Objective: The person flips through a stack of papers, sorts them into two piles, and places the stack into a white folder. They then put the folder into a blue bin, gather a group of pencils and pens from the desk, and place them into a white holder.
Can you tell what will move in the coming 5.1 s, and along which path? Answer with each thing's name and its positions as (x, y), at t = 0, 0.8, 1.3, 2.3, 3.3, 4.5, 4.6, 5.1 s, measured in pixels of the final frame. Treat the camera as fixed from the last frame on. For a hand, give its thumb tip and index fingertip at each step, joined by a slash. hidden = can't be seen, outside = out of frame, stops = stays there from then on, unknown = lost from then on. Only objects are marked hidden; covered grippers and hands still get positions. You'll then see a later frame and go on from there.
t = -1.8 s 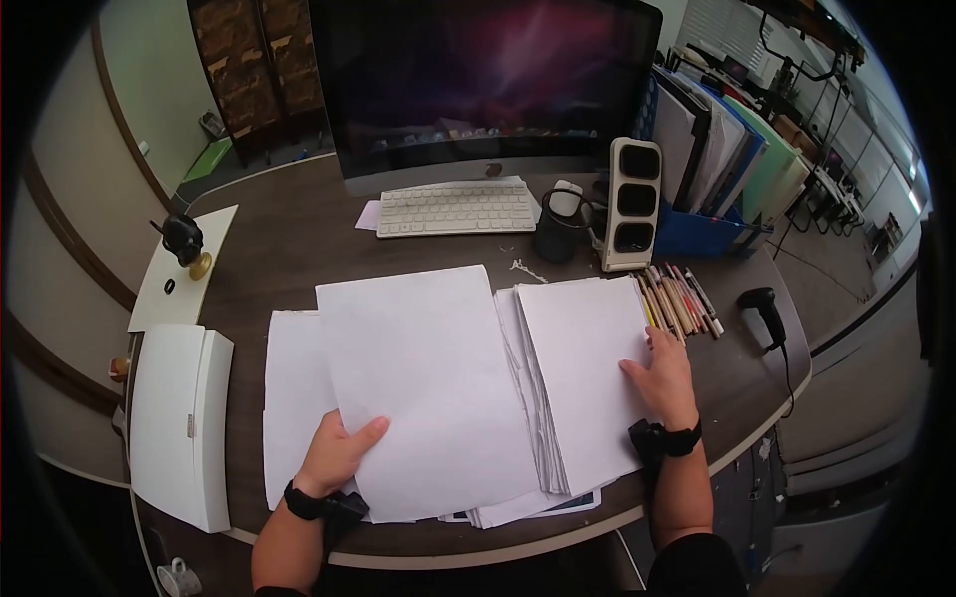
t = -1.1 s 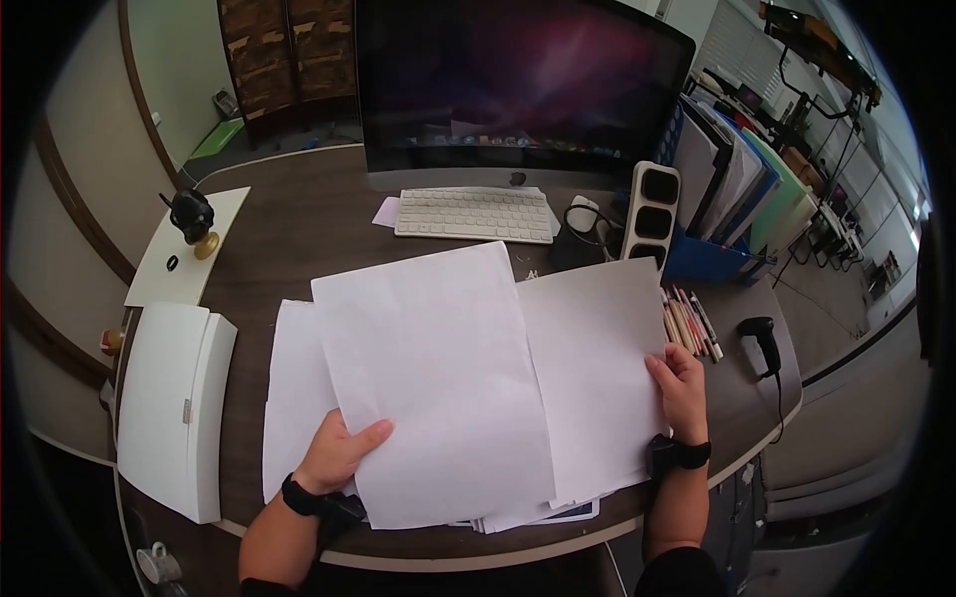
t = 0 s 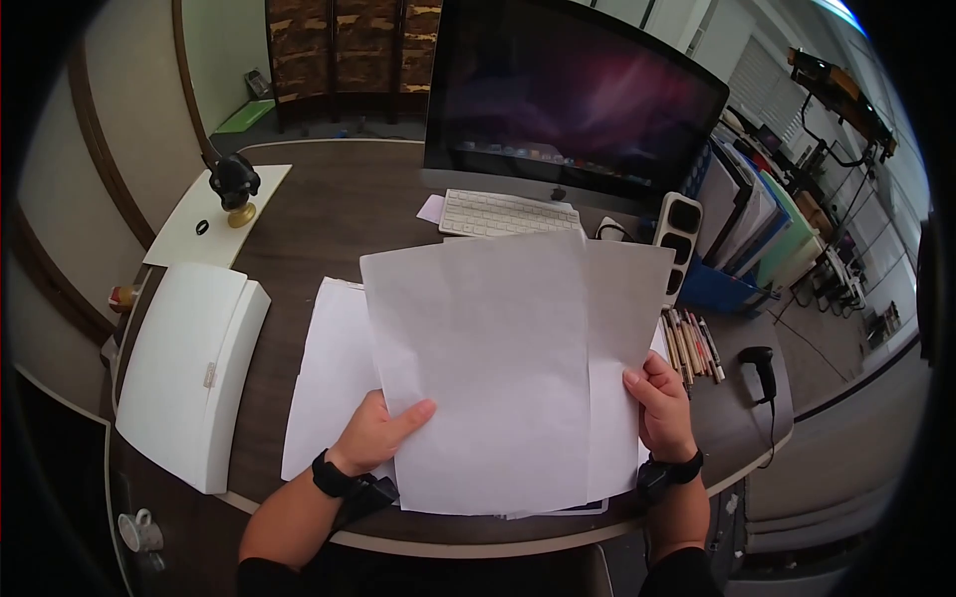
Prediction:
blank white sheet: (481, 373) (471, 368) (475, 370) (367, 363) (380, 392) (419, 382) stops
white sheet with small blue note: hidden (628, 380) (628, 380) (628, 380) (628, 380) (633, 397) (627, 397) (624, 402)
left hand: (429, 404)/(443, 395) (417, 394)/(430, 384) (424, 400)/(432, 385) (300, 404)/(306, 385) (318, 412)/(304, 387) (456, 501)/(468, 452) (489, 500)/(505, 454) (560, 475)/(573, 425)
right hand: (629, 372)/(619, 353) (577, 378)/(555, 364) (560, 397)/(549, 390) (637, 378)/(625, 377) (616, 390)/(606, 388) (649, 387)/(665, 365) (640, 392)/(657, 367) (616, 404)/(628, 377)

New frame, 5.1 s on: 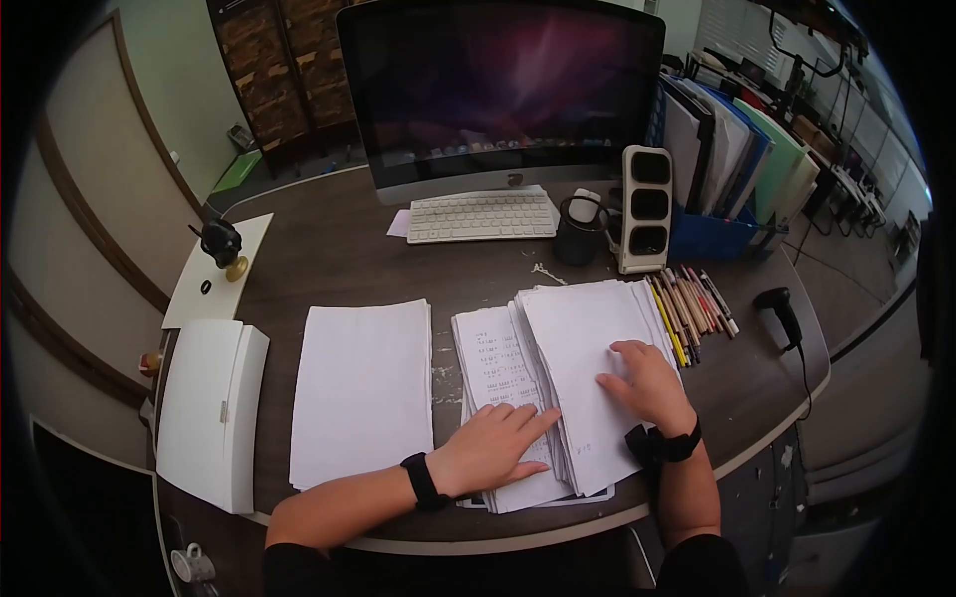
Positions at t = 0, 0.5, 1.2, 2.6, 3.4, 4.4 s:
white sheet with small blue note: (592, 382) (598, 379) (605, 365) (542, 361) (554, 363) (443, 371)
left hand: (544, 466)/(551, 413) (577, 411)/(561, 401) (549, 379)/(536, 399) (471, 351)/(480, 346) (498, 344)/(506, 338) (385, 392)/(397, 384)
right hand: (603, 383)/(614, 352) (635, 365)/(649, 334) (654, 342)/(656, 355) (635, 333)/(623, 339) (628, 339)/(609, 334) (565, 404)/(593, 365)

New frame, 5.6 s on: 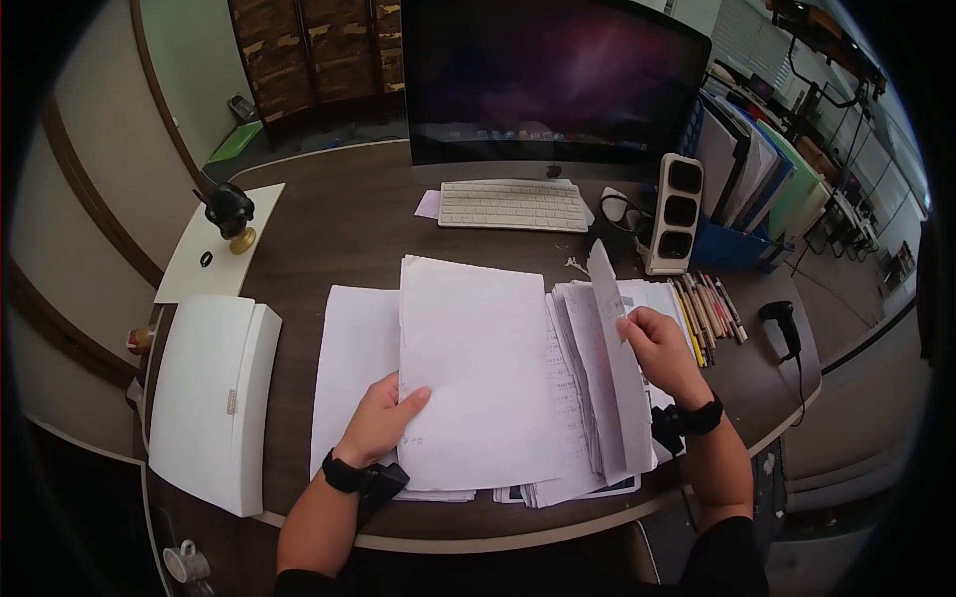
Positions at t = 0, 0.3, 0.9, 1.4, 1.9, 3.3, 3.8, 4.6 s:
white sheet with small blue note: (475, 376) (452, 381) hidden hidden hidden hidden hidden hidden
printed sheet with black-and-white photos: (620, 361) (542, 374) (480, 379) (467, 363) (390, 380) (406, 387) stops
colorful flower drawing: hidden (636, 367) (636, 367) (636, 367) (635, 370) (611, 390) (595, 390) (588, 387)
left hand: (427, 391)/(438, 377) (429, 386)/(438, 371) (405, 364)/(431, 365) (409, 383)/(421, 366) (332, 392)/(343, 377) (550, 392)/(530, 411) (534, 402)/(516, 383) (532, 400)/(509, 386)
right hand: (620, 321)/(622, 341) (495, 338)/(507, 356) (420, 356)/(437, 360) (623, 330)/(620, 337) (659, 357)/(669, 339) (649, 370)/(647, 355) (643, 368)/(641, 344) (637, 366)/(645, 363)

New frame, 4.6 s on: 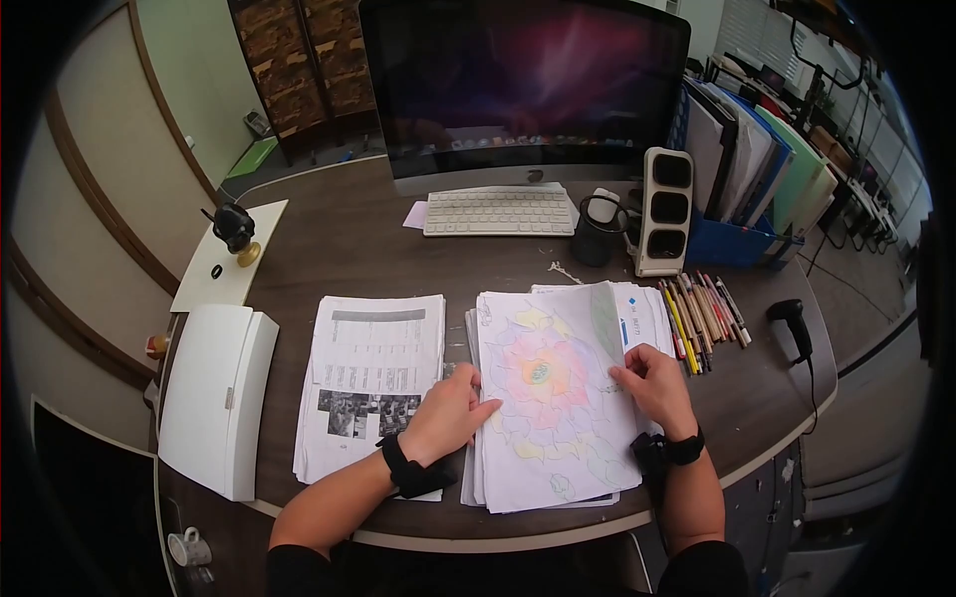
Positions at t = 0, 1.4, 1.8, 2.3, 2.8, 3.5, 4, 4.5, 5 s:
colorful flower drawing: (553, 394) (553, 394) (541, 386) (470, 381) (455, 377) (448, 378) (472, 407) (427, 408) hidden
sheet with printed table: hidden hidden hidden (579, 414) (574, 412) (619, 379) (614, 401) (530, 424) (504, 419)
left hand: (498, 405)/(477, 391) (496, 420)/(489, 391) (483, 387)/(488, 369) (414, 381)/(422, 369) (396, 380)/(410, 367) (392, 379)/(404, 367) (420, 390)/(435, 388) (424, 385)/(448, 394) (432, 388)/(453, 403)
right hand: (615, 373)/(626, 369) (611, 381)/(614, 381) (615, 378)/(603, 371) (628, 366)/(636, 352) (610, 379)/(618, 370) (684, 323)/(666, 324) (657, 339)/(636, 337) (609, 379)/(599, 380) (587, 382)/(582, 368)

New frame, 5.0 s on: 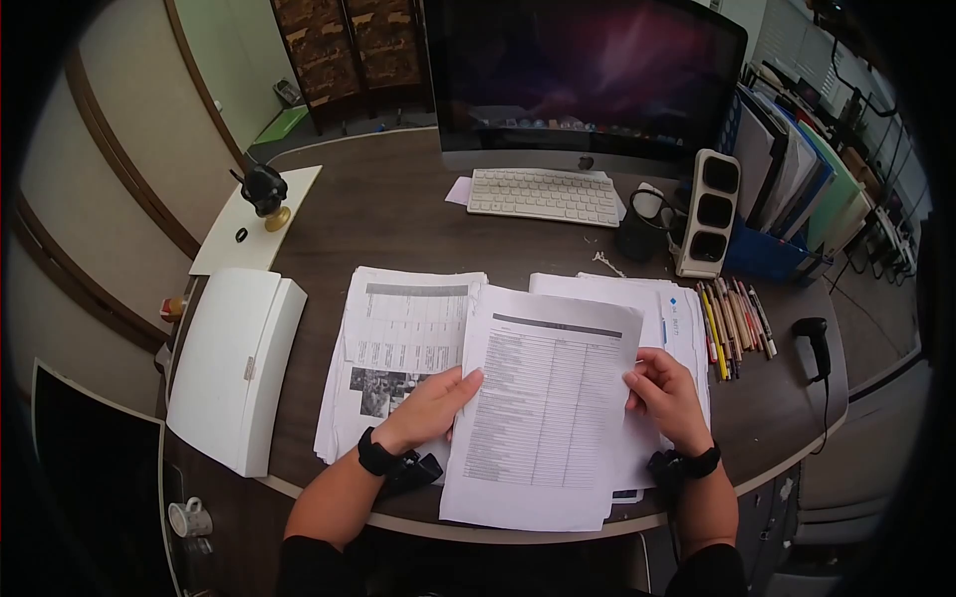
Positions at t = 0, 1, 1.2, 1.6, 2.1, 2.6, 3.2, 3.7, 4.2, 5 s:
sheet with printed table: (544, 409) (540, 401) (538, 397) (551, 372) (382, 351) (403, 374) (366, 323) stops
left hand: (475, 372)/(492, 388) (479, 380)/(494, 393) (473, 374)/(494, 377) (481, 393)/(492, 392) (323, 365)/(337, 360) (346, 383)/(360, 381) (344, 378)/(324, 355) (443, 488)/(489, 452) (488, 478)/(495, 435) (527, 438)/(507, 429)
right hand: (630, 377)/(625, 362) (628, 367)/(633, 342) (621, 389)/(619, 399) (640, 373)/(640, 388) (645, 370)/(641, 377) (641, 374)/(638, 381) (639, 376)/(637, 381) (653, 371)/(649, 375) (688, 357)/(681, 358) (649, 383)/(661, 380)

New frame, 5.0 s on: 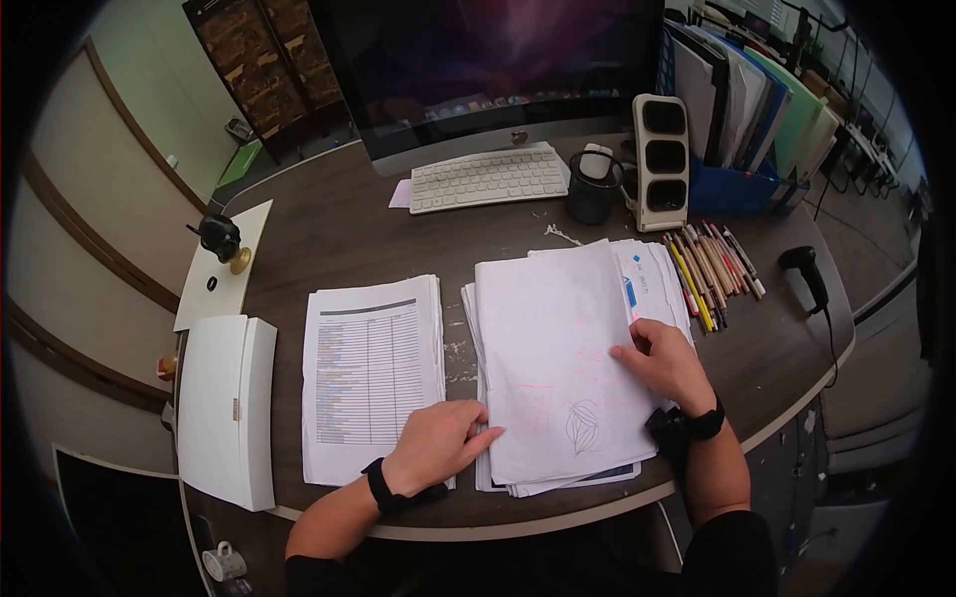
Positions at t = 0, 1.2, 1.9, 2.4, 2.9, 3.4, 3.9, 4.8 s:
sheet with pink writing and pencil sketch: (562, 364) hidden hidden hidden hidden (445, 372) (494, 394) (490, 398)
blank white sheet: hidden (574, 363) (578, 362) (580, 358) (590, 351) (586, 349) (586, 310) hidden
right hand: (622, 353)/(635, 347) (630, 333)/(637, 324) (630, 327)/(637, 326) (634, 322)/(640, 323) (659, 309)/(659, 309) (640, 322)/(640, 330) (589, 375)/(581, 385) (579, 381)/(561, 388)

